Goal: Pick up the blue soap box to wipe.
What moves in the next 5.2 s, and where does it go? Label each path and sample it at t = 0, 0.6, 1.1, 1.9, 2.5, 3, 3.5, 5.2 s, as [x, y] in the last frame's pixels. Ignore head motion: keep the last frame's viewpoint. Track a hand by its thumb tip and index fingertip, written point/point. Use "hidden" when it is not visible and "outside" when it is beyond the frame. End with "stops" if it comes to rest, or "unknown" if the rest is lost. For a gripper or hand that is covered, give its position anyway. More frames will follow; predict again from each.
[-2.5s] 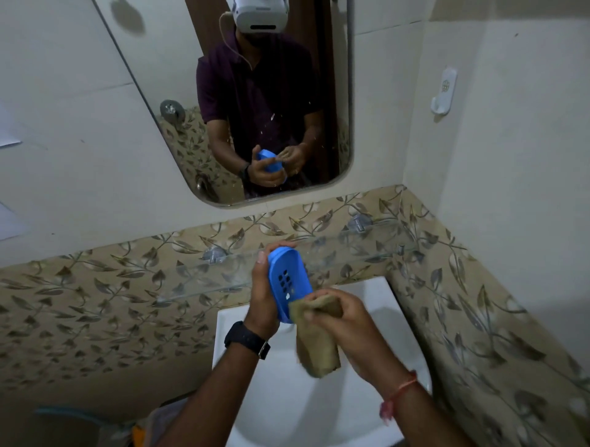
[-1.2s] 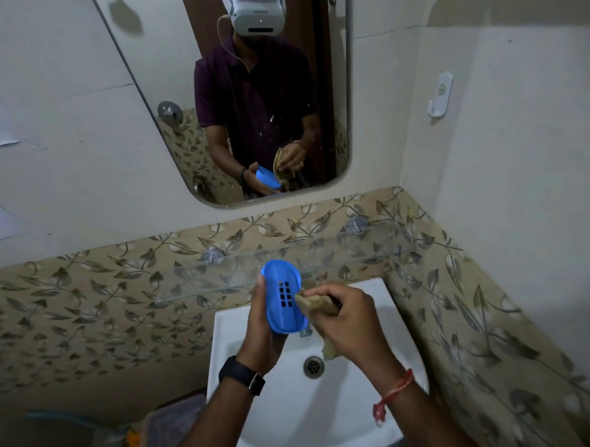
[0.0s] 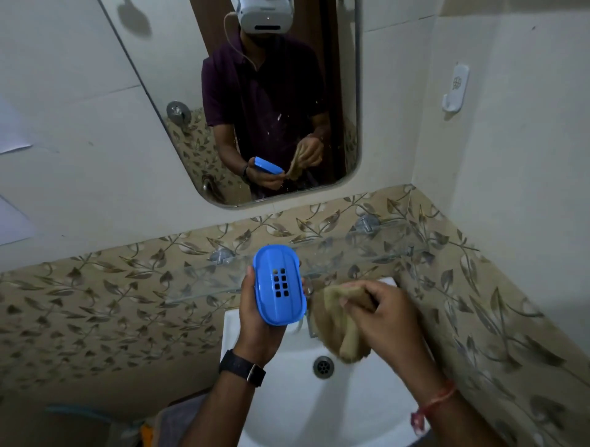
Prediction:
blue slotted soap box base: [279, 285] [286, 285] [301, 306] [311, 304] [305, 302] [289, 294] [286, 279] [298, 379]
thin olive-brown sponge: [341, 321] [313, 344] [331, 291] [344, 276] [341, 266] [326, 305] [334, 305] [367, 287]
left hand: [256, 267]/[292, 263] [274, 273]/[301, 268] [313, 297]/[305, 273] [320, 309]/[309, 273] [315, 302]/[304, 265] [290, 296]/[284, 257] [284, 278]/[266, 279] [264, 357]/[287, 372]
right hand: [341, 301]/[335, 289] [304, 318]/[298, 309] [328, 293]/[314, 271] [338, 258]/[335, 245] [332, 256]/[330, 240] [322, 294]/[308, 276] [329, 283]/[326, 281] [369, 288]/[363, 280]

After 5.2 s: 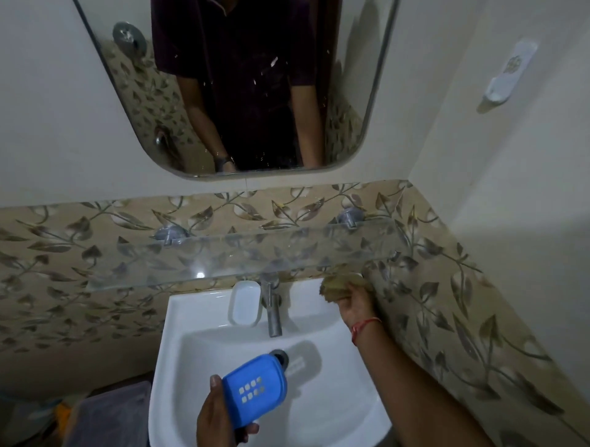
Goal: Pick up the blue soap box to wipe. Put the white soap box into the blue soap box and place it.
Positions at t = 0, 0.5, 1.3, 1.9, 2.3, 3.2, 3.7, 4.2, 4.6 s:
blue slotted soap box base: [254, 389] [257, 376] [228, 366] [205, 379] [193, 385] [262, 309] [283, 336] stops
white patterned soap box lid: [245, 303] [245, 303] [245, 303] [245, 303] [245, 303] [287, 288] [283, 316] stops
thin olive-brown sponge: [340, 287] [337, 296] stops
left hand: [215, 364]/[241, 379] [217, 355]/[245, 369] [191, 353]/[234, 355] [176, 369]/[222, 373] [163, 377]/[210, 380] [238, 293]/[274, 295] [257, 304]/[292, 305] stops
right hand: [341, 286]/[336, 278] [343, 303]/[344, 304] [235, 327]/[228, 323] [237, 345]/[240, 316] [231, 342]/[238, 343] [256, 276]/[287, 266] [240, 301]/[289, 296] [242, 295]/[287, 295] [241, 296]/[285, 291]

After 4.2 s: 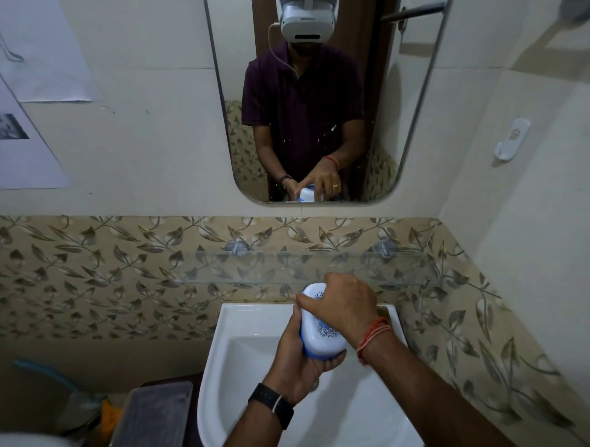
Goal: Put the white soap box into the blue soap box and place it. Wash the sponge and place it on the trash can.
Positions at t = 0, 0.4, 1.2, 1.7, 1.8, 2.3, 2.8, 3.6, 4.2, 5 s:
blue slotted soap box base: [319, 337] [320, 340] [319, 327] [325, 324] [327, 312] [323, 281] [318, 261] stops
white patterned soap box lid: [321, 320] [321, 321] [324, 314] [329, 310] [327, 300] [323, 265] [319, 247] [315, 252] stops
thin olive-brown sponge: [383, 313] [383, 313] [383, 313] [383, 313] [383, 313] [383, 313] [383, 313] [383, 313] [383, 313] [351, 358]
left hand: [302, 305]/[331, 313] [303, 306]/[332, 313] [329, 310]/[345, 305] [330, 325]/[335, 310] [319, 306]/[313, 304] [296, 262]/[298, 267] [297, 241]/[299, 247] [327, 276]/[328, 279] [367, 342]/[368, 344] [344, 351]/[353, 344]
right hand: [294, 292]/[330, 296] [294, 292]/[328, 295] [306, 280]/[335, 278] [336, 276]/[332, 282] [346, 280]/[344, 277] [349, 262]/[351, 266] [333, 252]/[339, 250] [388, 283]/[382, 300] [383, 345]/[380, 348] [359, 346]/[340, 348]

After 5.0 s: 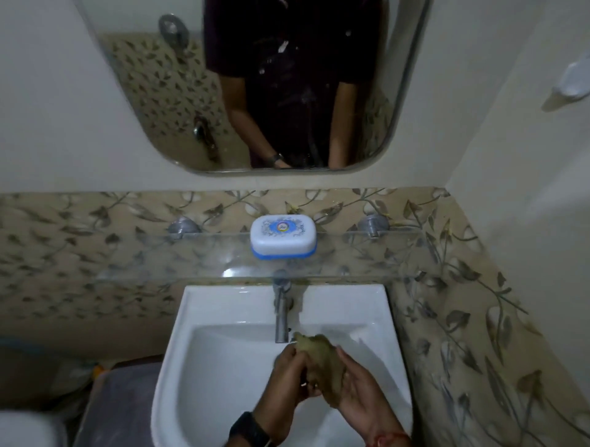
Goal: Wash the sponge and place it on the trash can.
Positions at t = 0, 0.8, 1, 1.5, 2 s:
thin olive-brown sponge: [321, 367] [104, 444] [98, 427] [134, 394] [138, 397]
left hand: [313, 358]/[325, 348] outside/[58, 441] outside/[52, 415] [94, 395]/[104, 373] [107, 400]/[106, 387]
right hand: [334, 347]/[312, 347] outside/[70, 442] [82, 436]/[79, 415] [133, 390]/[131, 393] [131, 397]/[124, 396]

